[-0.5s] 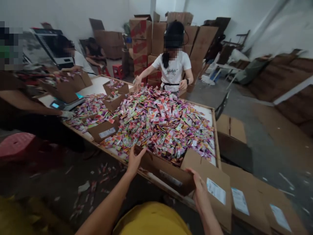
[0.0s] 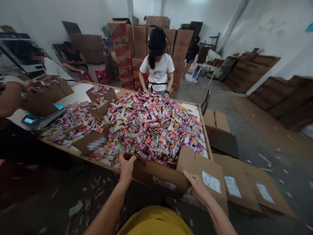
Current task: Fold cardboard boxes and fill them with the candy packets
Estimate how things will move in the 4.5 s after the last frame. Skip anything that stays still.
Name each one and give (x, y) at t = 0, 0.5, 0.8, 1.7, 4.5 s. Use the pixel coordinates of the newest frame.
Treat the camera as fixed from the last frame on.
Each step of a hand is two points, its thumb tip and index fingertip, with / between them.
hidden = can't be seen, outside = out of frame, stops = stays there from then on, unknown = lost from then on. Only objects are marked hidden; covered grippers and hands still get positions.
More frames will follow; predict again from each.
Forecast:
brown cardboard box with white label: (157, 176) (153, 176) (165, 171) (163, 175) (146, 160)
left hand: (133, 157)/(128, 154) (137, 159)/(134, 153) (146, 160)/(144, 147) (149, 168)/(154, 160) (141, 164)/(143, 166)
right hand: (184, 172)/(178, 175) (169, 182)/(165, 181) (182, 166)/(181, 170) (175, 201)/(174, 176) (154, 135)/(152, 121)

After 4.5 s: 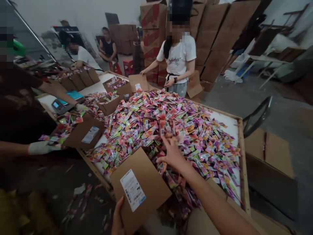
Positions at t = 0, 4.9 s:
brown cardboard box with white label: (139, 189) (85, 133)
left hand: (128, 198)/(133, 196) (170, 184)/(171, 192)
right hand: (156, 161)/(159, 138) outside

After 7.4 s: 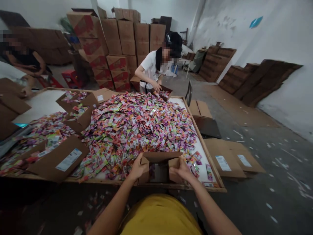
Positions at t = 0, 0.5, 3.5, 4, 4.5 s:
handful of colorful candy packets: hidden hidden (164, 155) (169, 151) (178, 146)
left hand: (147, 165)/(147, 154) (144, 171)/(149, 162) unknown
right hand: (173, 166)/(177, 153) (170, 174)/(167, 169) (172, 147)/(168, 144) unknown

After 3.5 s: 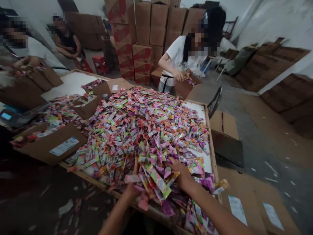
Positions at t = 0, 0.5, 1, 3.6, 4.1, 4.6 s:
handful of colorful candy packets: (154, 180) (164, 176) (177, 174) hidden hidden hidden

